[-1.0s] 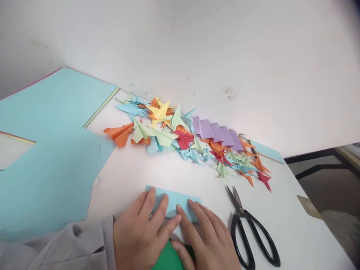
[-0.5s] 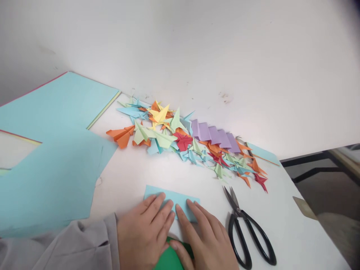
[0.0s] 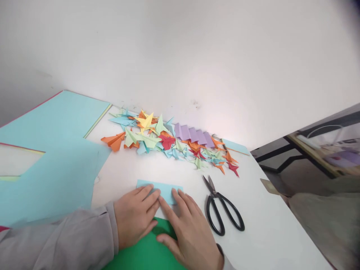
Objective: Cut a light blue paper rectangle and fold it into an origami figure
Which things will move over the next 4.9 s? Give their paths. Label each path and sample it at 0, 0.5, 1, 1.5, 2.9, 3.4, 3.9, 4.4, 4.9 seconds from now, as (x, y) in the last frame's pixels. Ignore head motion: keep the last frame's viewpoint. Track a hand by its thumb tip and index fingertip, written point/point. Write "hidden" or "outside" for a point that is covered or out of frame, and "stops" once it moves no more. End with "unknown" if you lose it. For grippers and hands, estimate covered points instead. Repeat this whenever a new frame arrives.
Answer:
small light blue paper rectangle: (161, 191) (160, 197) (160, 196) (159, 196) (157, 211) (156, 200) (157, 209) (163, 197) (158, 207)
left hand: (158, 222)/(162, 200) (153, 219)/(159, 202) (135, 208)/(143, 205) (131, 206)/(132, 211) (155, 218)/(155, 212) (137, 197)/(140, 197) (156, 222)/(159, 214) (143, 208)/(148, 204) (154, 217)/(157, 209)
right hand: (156, 233)/(161, 198) (163, 217)/(164, 201) (181, 211)/(175, 212) (187, 212)/(179, 213) (164, 223)/(156, 214) (180, 215)/(168, 207) (165, 222)/(154, 212) (186, 201)/(179, 198) (166, 218)/(156, 211)

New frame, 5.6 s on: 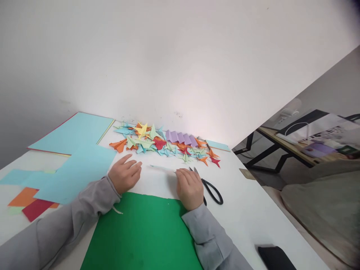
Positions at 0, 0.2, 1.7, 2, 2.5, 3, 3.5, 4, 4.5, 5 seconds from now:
small light blue paper rectangle: (162, 168) (166, 163) (144, 179) (145, 181) (145, 195) (145, 196) (156, 187) (155, 190) (158, 187) (157, 186)
left hand: (141, 170)/(143, 172) (146, 171)/(148, 166) (153, 170)/(151, 174) (154, 172)/(153, 175) (155, 175)/(155, 179) (155, 172)/(155, 180) (151, 169)/(160, 172) (157, 181)/(161, 175) (156, 173)/(159, 171) (152, 175)/(152, 174)
right hand: (180, 176)/(174, 173) (178, 174)/(173, 174) (158, 184)/(158, 195) (152, 190)/(157, 203) (149, 193)/(156, 205) (149, 193)/(157, 205) (160, 183)/(163, 198) (155, 189)/(157, 187) (165, 183)/(159, 180) (164, 179)/(164, 176)

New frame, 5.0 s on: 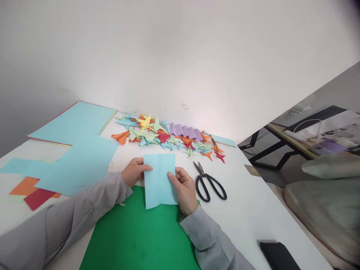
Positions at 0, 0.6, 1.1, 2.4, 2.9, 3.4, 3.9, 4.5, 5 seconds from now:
small light blue paper rectangle: (160, 180) (159, 187) stops
right hand: (168, 173)/(168, 170) (170, 170)/(168, 169) (165, 167)/(164, 167) (171, 172)/(162, 167) (170, 173)/(161, 168) (170, 175)/(160, 170) stops

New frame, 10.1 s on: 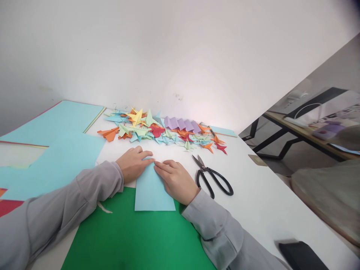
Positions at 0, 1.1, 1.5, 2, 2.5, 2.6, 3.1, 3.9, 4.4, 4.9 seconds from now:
left hand: (145, 163)/(155, 160) (145, 162)/(151, 158) (145, 162)/(144, 153) (153, 177)/(157, 164) (153, 177)/(156, 166) (153, 177)/(156, 166) (153, 178)/(156, 166) (157, 178)/(163, 167) (159, 177)/(158, 163) (158, 177)/(155, 159)
right hand: (163, 174)/(153, 167) (163, 174)/(153, 168) (162, 174)/(153, 167) (160, 175)/(152, 166) (160, 174)/(152, 168) (160, 176)/(153, 170) (165, 184)/(164, 182) (159, 177)/(159, 177) (160, 178)/(162, 182) (161, 178)/(162, 183)

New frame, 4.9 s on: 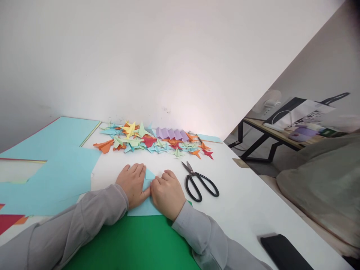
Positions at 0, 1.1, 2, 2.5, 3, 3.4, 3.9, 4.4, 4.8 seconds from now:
left hand: (151, 183)/(148, 168) (150, 184)/(149, 169) (150, 184)/(149, 170) (150, 184)/(148, 169) (140, 172)/(139, 160) (139, 174)/(138, 162) (141, 176)/(139, 162) (142, 176)/(147, 169) (143, 177)/(148, 173)
right hand: (154, 185)/(154, 190) (149, 180)/(145, 174) (149, 179)/(145, 173) (148, 180)/(145, 177) (148, 182)/(146, 176) (145, 186)/(142, 175) (146, 184)/(143, 174) (146, 184)/(143, 174) (148, 181)/(147, 171)

